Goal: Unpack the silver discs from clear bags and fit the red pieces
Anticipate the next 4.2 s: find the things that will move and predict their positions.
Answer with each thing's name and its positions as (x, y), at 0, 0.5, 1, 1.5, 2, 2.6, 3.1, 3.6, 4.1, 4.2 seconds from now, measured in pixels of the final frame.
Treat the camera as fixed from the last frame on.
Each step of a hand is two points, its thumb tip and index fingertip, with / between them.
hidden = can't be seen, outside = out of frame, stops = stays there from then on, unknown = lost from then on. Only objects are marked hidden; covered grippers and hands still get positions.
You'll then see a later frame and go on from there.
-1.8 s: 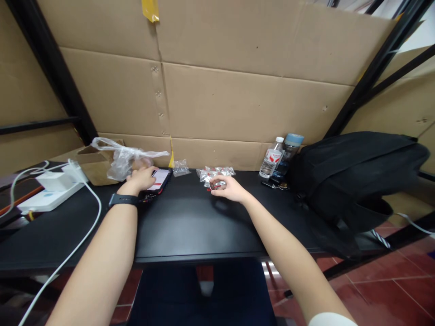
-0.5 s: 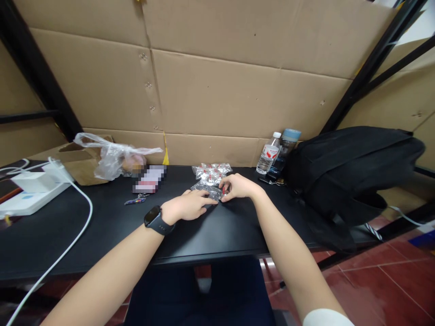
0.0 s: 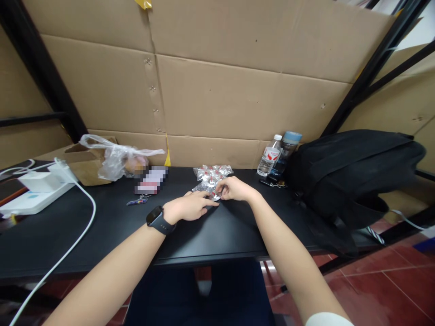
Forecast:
silver disc with red piece: (216, 193) (211, 190) (209, 187) (207, 181) (209, 187) (209, 189) (211, 187) (221, 186) stops
small clear bag: (207, 193) (208, 194) (209, 192) (207, 181) (209, 187) (209, 189) (211, 188) (221, 186) stops
left hand: (206, 210)/(219, 206) (200, 209)/(215, 208) (200, 196)/(204, 190) (200, 185)/(200, 185) (199, 193)/(200, 184) (203, 191)/(201, 194) (202, 191)/(203, 190) (205, 197)/(211, 190) (200, 194)/(193, 180) (200, 195)/(194, 180)
right hand: (222, 199)/(217, 194) (207, 196)/(212, 187) (217, 198)/(214, 191) (216, 185)/(218, 185) (217, 192)/(215, 182) (213, 198)/(210, 193) (213, 194)/(211, 186) (229, 190)/(226, 182) (237, 203)/(239, 180) (237, 204)/(239, 180)

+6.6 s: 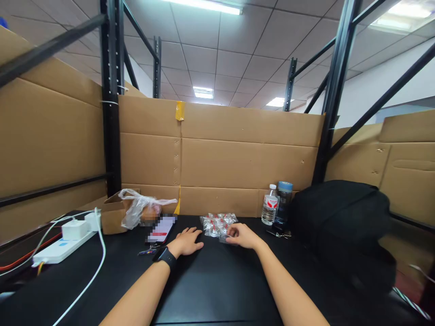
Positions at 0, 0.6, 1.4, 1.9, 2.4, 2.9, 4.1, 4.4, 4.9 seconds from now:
silver disc with red piece: (227, 234) (223, 234) (224, 237) (224, 240) (224, 246) stops
small clear bag: (228, 236) (219, 242) (245, 224) (249, 230) stops
silver disc with red piece: (211, 231) (211, 231) (211, 231) (211, 229) (213, 231) (215, 232) (209, 244) stops
small clear bag: (211, 231) (211, 231) (211, 231) (211, 229) (213, 231) (214, 231) (219, 225) (241, 212) (245, 227)
left hand: (203, 244)/(201, 231) (203, 244)/(201, 231) (206, 241)/(210, 227) (210, 235)/(210, 234) (210, 237)/(210, 233) (211, 227)/(212, 230) (213, 231)/(213, 224) (210, 226)/(210, 220) (211, 235)/(214, 233)
right hand: (229, 240)/(228, 236) (225, 229)/(227, 230) (253, 215)/(257, 211) (223, 249)/(219, 236) (221, 243)/(218, 234) (218, 233)/(217, 231) (228, 216)/(230, 217) (249, 211)/(251, 212) (253, 229)/(250, 224)

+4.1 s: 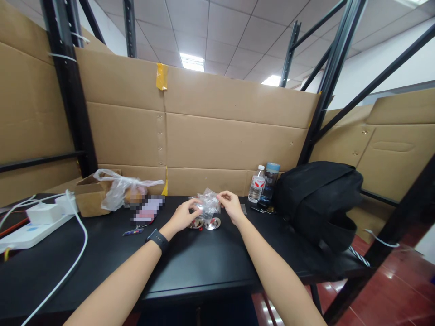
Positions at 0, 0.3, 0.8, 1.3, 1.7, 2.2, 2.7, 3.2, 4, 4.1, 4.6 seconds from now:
small clear bag: (243, 209) (243, 209) (243, 209) (235, 207) (237, 207) (216, 204) (206, 204) (205, 203) (201, 203) (193, 198) (180, 200)
small clear bag: (208, 205) (229, 192) (233, 206) (235, 207) (236, 206) (214, 204) (205, 204) (204, 203) (201, 203) (192, 198) (180, 200)
left hand: (201, 211)/(201, 204) (198, 206)/(199, 201) (200, 215)/(203, 213) (199, 216)/(203, 213) (198, 216)/(202, 213) (203, 211)/(200, 198) (202, 206)/(198, 194) (202, 208)/(201, 196) (195, 208)/(196, 209) (186, 201)/(188, 202) (182, 208)/(182, 199)
right hand: (217, 196)/(219, 197) (237, 191)/(239, 192) (241, 208)/(238, 203) (237, 216)/(235, 207) (245, 215)/(238, 209) (217, 203)/(214, 203) (209, 206)/(207, 206) (207, 209)/(205, 208) (207, 210)/(203, 205) (211, 205)/(207, 201) (215, 214)/(212, 206)

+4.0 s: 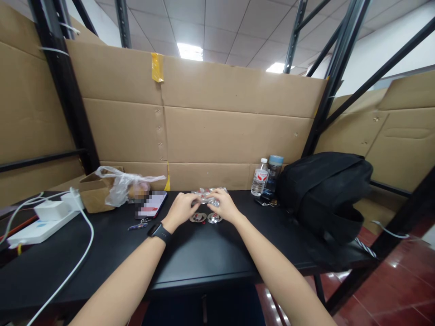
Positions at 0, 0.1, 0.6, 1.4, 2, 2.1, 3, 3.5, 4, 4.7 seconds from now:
small clear bag: (203, 197) (195, 193) (183, 195) (181, 195) (181, 195) (181, 195) (181, 195) (181, 195) (181, 195) hidden
small clear bag: (203, 197) (195, 193) (183, 195) (181, 195) (181, 195) (181, 195) (181, 195) (181, 195) (181, 195) hidden
silver disc with red piece: hidden hidden (217, 200) (213, 199) (207, 204) (207, 205) (208, 211) stops
small clear bag: hidden hidden (217, 200) (213, 199) (207, 202) (207, 202) (209, 202) (209, 199) (211, 194) (183, 194)
left hand: (198, 202)/(199, 203) (189, 196)/(191, 197) (185, 202)/(185, 193) (205, 201)/(207, 193) (204, 214)/(206, 198) (203, 215)/(206, 198) (204, 206)/(206, 197) (202, 199)/(200, 194) (206, 209)/(211, 202) (189, 201)/(187, 198)
right hand: (209, 204)/(206, 199) (213, 199)/(210, 195) (218, 207)/(215, 200) (220, 194)/(217, 194) (212, 199)/(213, 197) (212, 200)/(213, 198) (216, 193)/(218, 192) (215, 197)/(217, 196) (213, 201)/(215, 194) (214, 201)/(213, 198)

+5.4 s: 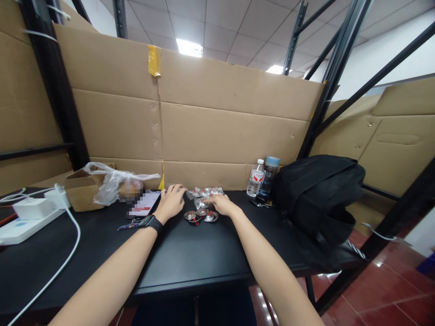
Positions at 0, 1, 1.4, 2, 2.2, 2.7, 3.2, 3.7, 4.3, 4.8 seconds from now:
silver disc with red piece: (201, 203) (201, 204) (204, 205) (204, 212) (205, 215) (202, 217) stops
small clear bag: (201, 203) (200, 203) (203, 201) (203, 205) (204, 204) (204, 199) (207, 195) (172, 169) (176, 191) (173, 190)
left hand: (181, 199)/(188, 192) (199, 214)/(202, 213) (200, 207)/(198, 195) (197, 206)/(199, 193) (197, 201)/(198, 197) (196, 198)/(196, 197) (202, 205)/(209, 201) (170, 180)/(174, 177) (177, 203)/(177, 198) (174, 200)/(177, 196)
right hand: (214, 202)/(204, 202) (207, 200)/(201, 198) (208, 197)/(208, 197) (209, 195)/(211, 196) (211, 193)/(212, 195) (213, 190)/(214, 192) (215, 188)/(216, 190) (212, 191)/(212, 190) (214, 205)/(209, 198) (215, 204)/(212, 202)

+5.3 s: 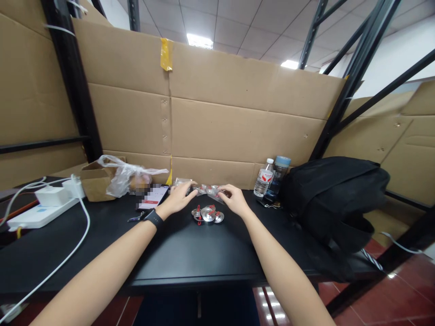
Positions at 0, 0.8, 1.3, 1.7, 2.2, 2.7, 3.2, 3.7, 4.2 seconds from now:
silver disc with red piece: (215, 193) (208, 204) (208, 208) (212, 204) (201, 209) stops
small clear bag: (215, 193) (209, 198) (210, 198) (215, 187) (193, 173) (183, 188) stops
left hand: (196, 192)/(197, 185) (207, 200)/(207, 201) (205, 197)/(206, 196) (206, 201)/(205, 191) (190, 182)/(195, 178) (184, 193)/(183, 192) (184, 195)/(185, 191) stops
right hand: (220, 193)/(217, 191) (213, 195)/(214, 187) (215, 199)/(217, 188) (216, 194)/(217, 196) (216, 190)/(215, 193) (219, 196)/(217, 197) (220, 201)/(218, 193) stops

